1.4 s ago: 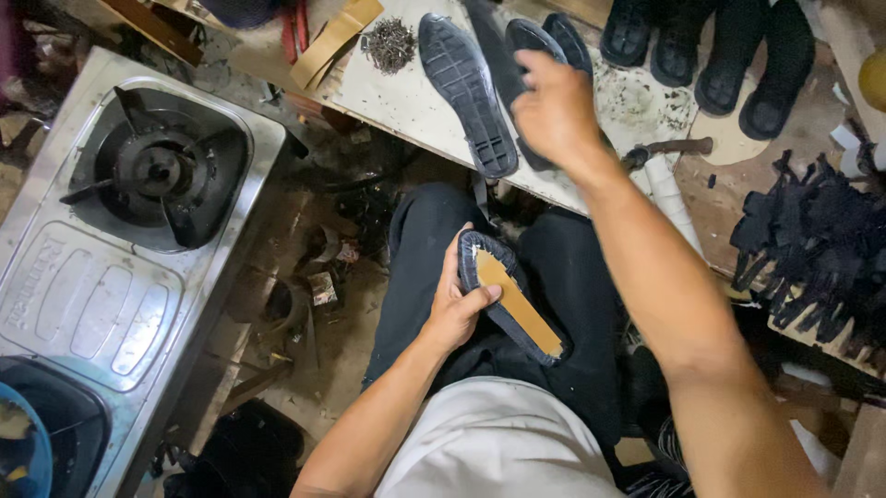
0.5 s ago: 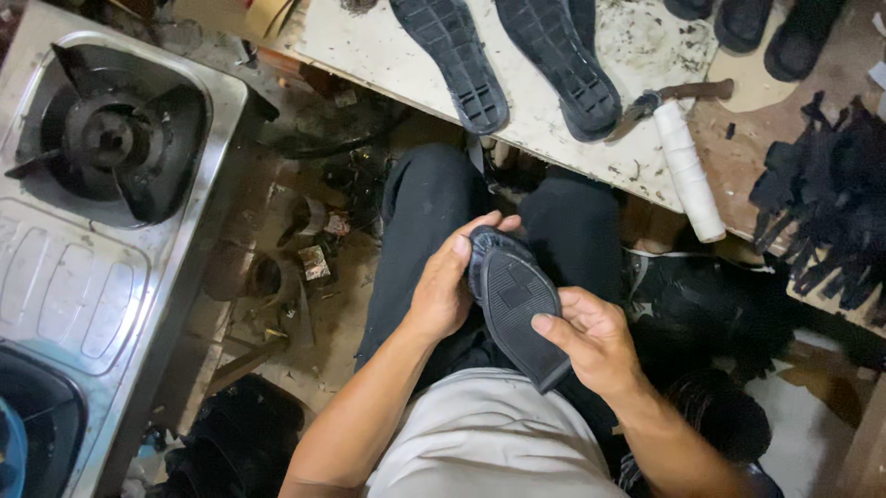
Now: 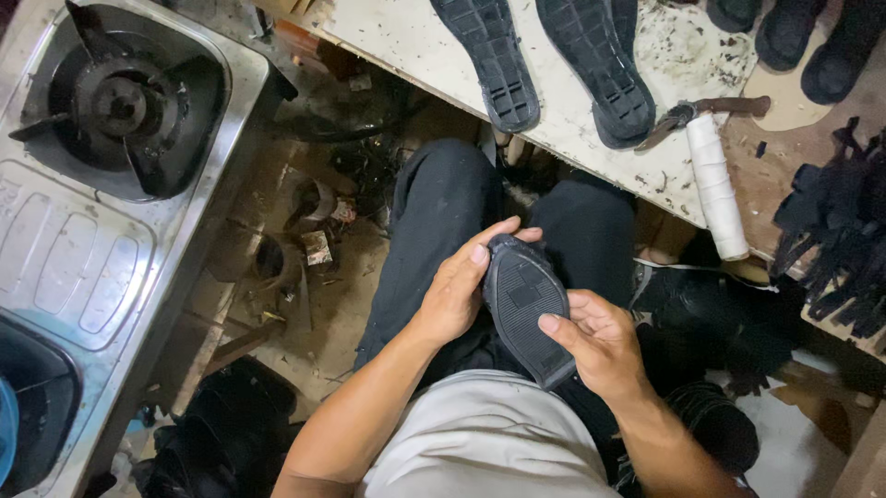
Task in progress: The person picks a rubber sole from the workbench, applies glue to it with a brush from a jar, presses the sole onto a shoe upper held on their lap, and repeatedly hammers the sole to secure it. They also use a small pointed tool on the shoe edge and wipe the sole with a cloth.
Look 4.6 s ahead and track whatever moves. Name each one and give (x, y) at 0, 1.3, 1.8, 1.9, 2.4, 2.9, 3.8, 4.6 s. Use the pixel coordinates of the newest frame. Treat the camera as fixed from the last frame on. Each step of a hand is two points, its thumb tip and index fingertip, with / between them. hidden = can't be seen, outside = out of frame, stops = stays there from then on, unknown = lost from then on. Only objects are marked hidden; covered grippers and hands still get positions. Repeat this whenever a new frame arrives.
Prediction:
black rubber sole: (530, 313) (492, 346) (471, 356) (465, 356) (469, 365) (485, 368) (514, 325) (525, 299)
black shoe upper on wooden last: (498, 277) (502, 298) (503, 321) (496, 321) (494, 327) (498, 329) (525, 260) (525, 287)
left hand: (480, 245)/(518, 222) (467, 307)/(473, 283) (430, 325)/(439, 310) (419, 331)/(430, 312) (440, 344)/(445, 322) (459, 358)/(455, 327) (500, 310)/(495, 279) (523, 259)/(514, 251)
right hand: (547, 321)/(540, 304) (504, 352)/(502, 338) (493, 365)/(498, 358) (486, 364)/(491, 354) (489, 373)/(499, 364) (520, 370)/(530, 359) (542, 310)/(548, 285) (544, 281)/(559, 261)

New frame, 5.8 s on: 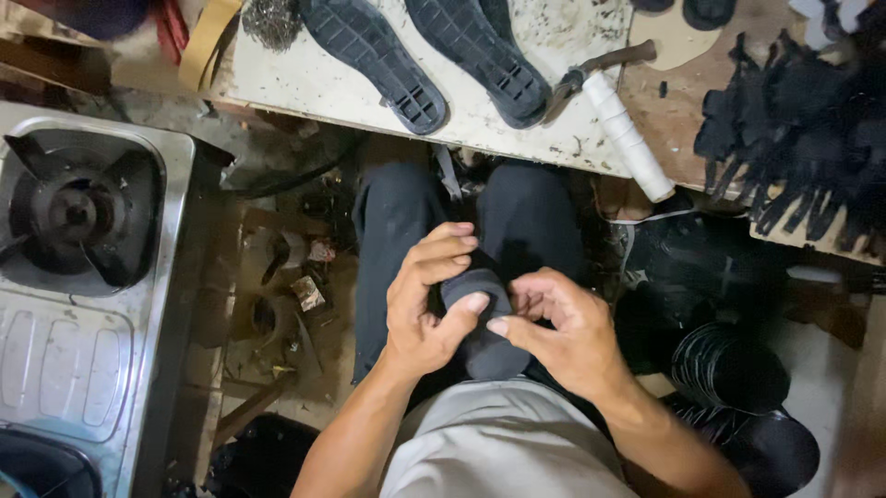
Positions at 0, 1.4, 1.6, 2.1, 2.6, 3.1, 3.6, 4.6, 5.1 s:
black rubber sole: (486, 329) (452, 381) (451, 384) (481, 372) (488, 366) (493, 388) (496, 397) (479, 359) (451, 385)
black shoe upper on wooden last: (483, 311) (453, 356) (453, 359) (484, 353) (487, 345) (498, 357) (500, 372) (478, 339) (455, 354)
left hand: (485, 295)/(464, 268) (437, 389)/(419, 365) (441, 394)/(422, 376) (488, 391)/(488, 329) (488, 381)/(491, 331) (475, 395)/(492, 335) (477, 408)/(497, 351) (464, 381)/(473, 317) (406, 394)/(391, 361)
right hand: (498, 326)/(512, 298) (477, 379)/(485, 372) (473, 379)/(480, 376) (510, 376)/(519, 354) (504, 369)/(516, 350) (516, 386)/(528, 370) (520, 393)/(536, 375) (542, 359)/(529, 306) (502, 385)/(492, 347)

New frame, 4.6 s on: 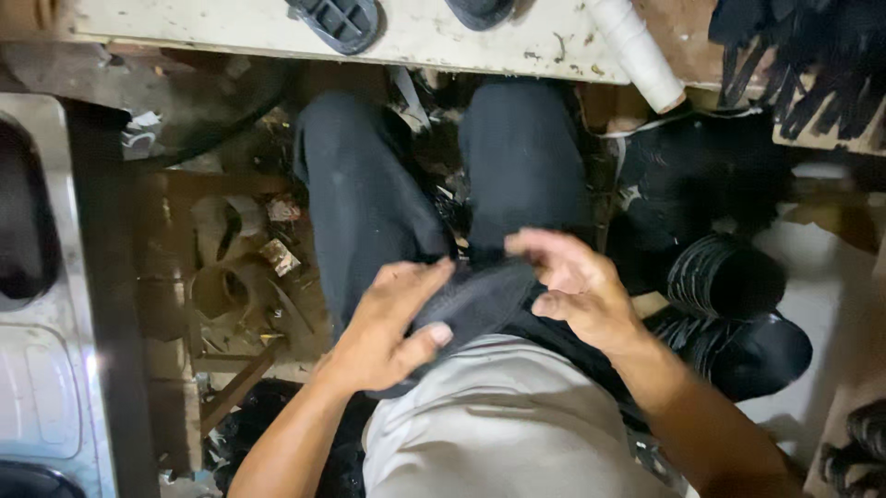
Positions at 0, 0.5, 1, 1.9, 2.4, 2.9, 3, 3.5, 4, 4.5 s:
black rubber sole: (468, 315) (441, 345) (452, 339) (471, 348) (445, 291) (430, 299) (421, 291) (398, 288) (412, 306) (441, 299)
black shoe upper on wooden last: (464, 293) (441, 310) (451, 310) (465, 318) (451, 259) (423, 275) (416, 269) (390, 269) (408, 290) (441, 279)
left hand: (453, 341)/(455, 269) (392, 361)/(370, 328) (428, 348)/(414, 309) (435, 377)/(408, 353) (386, 307)/(364, 263) (409, 305)/(405, 257) (404, 299)/(394, 241) (398, 291)/(382, 243) (417, 315)/(405, 269) (395, 264)/(392, 233)
right hand: (540, 309)/(520, 248) (497, 336)/(482, 297) (480, 339)/(486, 299) (506, 353)/(489, 288) (553, 287)/(545, 227) (448, 317)/(452, 260) (439, 305)/(445, 253) (419, 298)/(426, 270) (432, 311)/(448, 297) (439, 255)/(441, 230)

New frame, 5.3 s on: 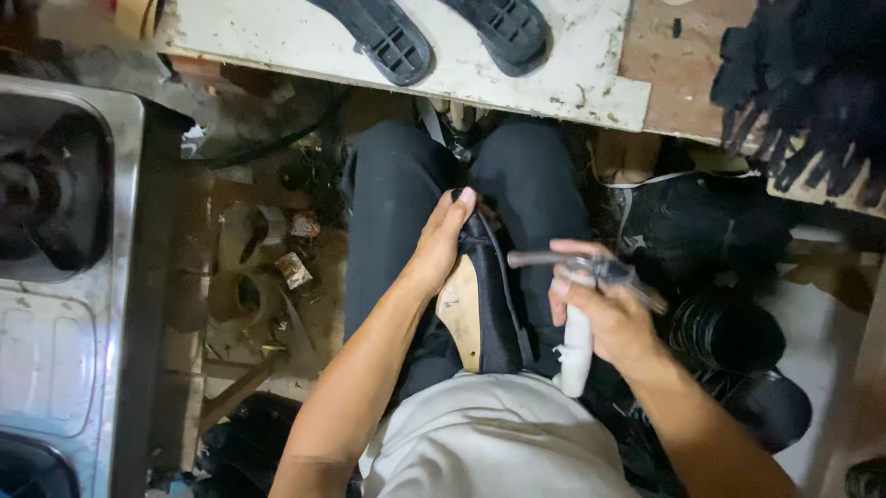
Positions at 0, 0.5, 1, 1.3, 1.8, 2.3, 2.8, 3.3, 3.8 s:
black rubber sole: (509, 293) (509, 276) (511, 270) (512, 273) (535, 299) (572, 331) (563, 259) (504, 249) (507, 264)
black shoe upper on wooden last: (483, 293) (484, 283) (483, 280) (484, 283) (516, 303) (553, 330) (521, 249) (478, 247) (483, 261)
hammer with white wrapped handle: (580, 304) (575, 282) (575, 252) (576, 227) (649, 300) (680, 322) (642, 394) (568, 396) (579, 318)
left hand: (469, 190)/(482, 204) (488, 193)/(488, 197) (528, 233)/(491, 204) (521, 243)/(493, 212) (536, 348)/(538, 267) (577, 380)/(576, 230) (481, 310)/(513, 266) (461, 244)/(501, 257) (469, 272)/(491, 257)
right hand: (559, 288)/(554, 248) (554, 262)/(539, 246) (549, 233)/(541, 226) (543, 210)/(537, 213) (611, 309)/(584, 280) (620, 328)/(614, 259) (577, 350)/(625, 313) (521, 362)/(528, 335) (541, 308)/(541, 294)

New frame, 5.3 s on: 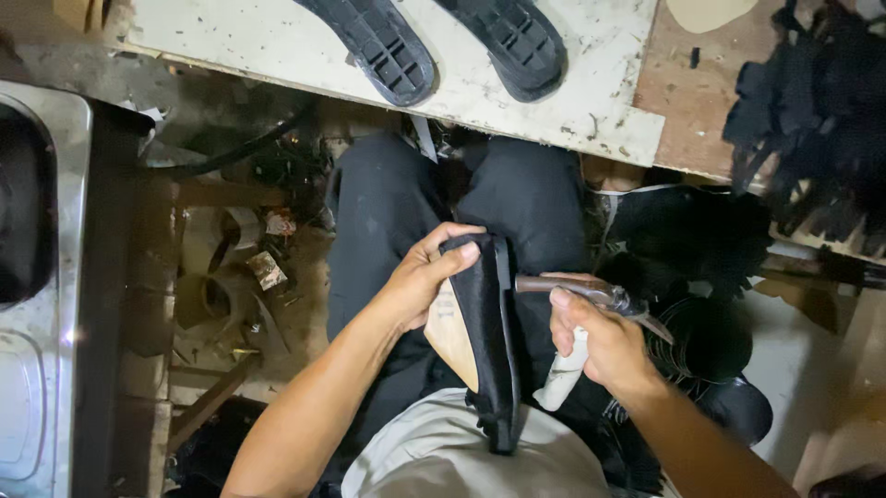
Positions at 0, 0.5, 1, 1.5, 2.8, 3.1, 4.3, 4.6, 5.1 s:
black rubber sole: (512, 343) (512, 321) (518, 309) (517, 354) (502, 288) (505, 283) (507, 275) (510, 287) (474, 250)
black shoe upper on wooden last: (479, 335) (480, 320) (484, 309) (474, 349) (475, 291) (476, 287) (482, 280) (481, 289) (457, 227)
hammer with white wrapped handle: (581, 318) (590, 300) (598, 272) (623, 391) (577, 415) (595, 367) (587, 361) (588, 367) (554, 353)
left hand: (474, 251)/(484, 236) (485, 253)/(491, 237) (493, 246)/(495, 225) (491, 386)/(494, 319) (463, 321)/(470, 282) (478, 316)/(463, 273) (489, 322)/(465, 278) (481, 331)/(463, 270) (406, 292)/(387, 219)
right hand: (561, 294)/(545, 285) (558, 280)/(540, 268) (562, 254)/(543, 246) (566, 390)/(552, 355) (537, 413)/(544, 349) (563, 349)/(549, 323) (537, 353)/(530, 334) (559, 378)/(554, 343) (530, 359)/(533, 340)

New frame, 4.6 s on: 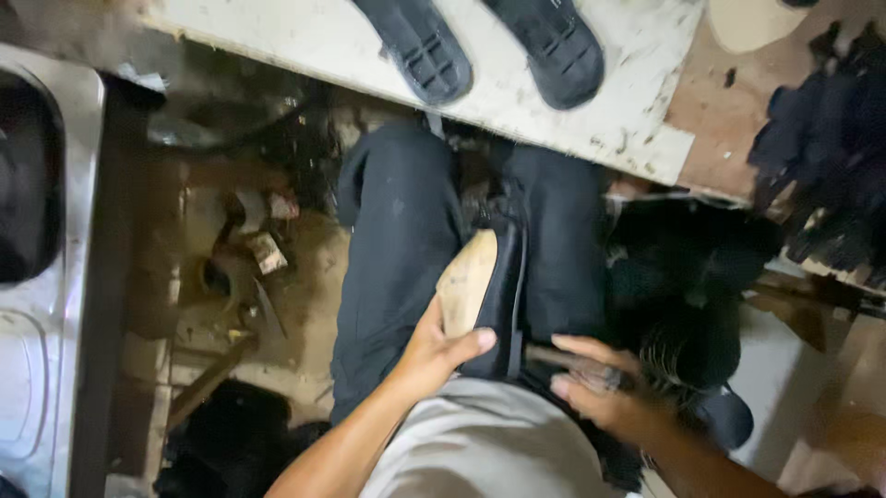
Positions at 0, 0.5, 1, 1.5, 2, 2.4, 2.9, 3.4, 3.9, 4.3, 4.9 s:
black rubber sole: (521, 293) (491, 257) (501, 211) (500, 205) (491, 203) (498, 223) (520, 209) (511, 217) (507, 225) (509, 223) (509, 210)
black shoe upper on wooden last: (491, 293) (476, 234) (496, 226) (495, 217) (487, 214) (494, 234) (512, 223) (500, 240) (499, 238) (502, 239) (500, 230)
hammer with white wrapped handle: (588, 373) (557, 359) (533, 271) (531, 250) (568, 251) (558, 235) (580, 296) (610, 302) (767, 391) (729, 341) (613, 375)
left hand: (490, 336)/(473, 272) (421, 295)/(406, 221) (435, 205)/(427, 176) (434, 200)/(423, 175) (431, 199)/(422, 177) (459, 219)/(447, 184) (483, 249)/(501, 164) (469, 249)/(490, 175) (467, 232)/(484, 185) (471, 259)/(489, 183) (473, 256)/(484, 189)
right hand: (559, 382)/(556, 348) (533, 363)/(537, 345) (526, 291)/(535, 284) (523, 285)/(536, 262) (556, 300)/(567, 288) (549, 265)/(568, 233) (573, 313)/(582, 303) (589, 337)/(591, 331) (650, 343)/(653, 309) (679, 332)/(669, 313) (562, 340)/(573, 326)

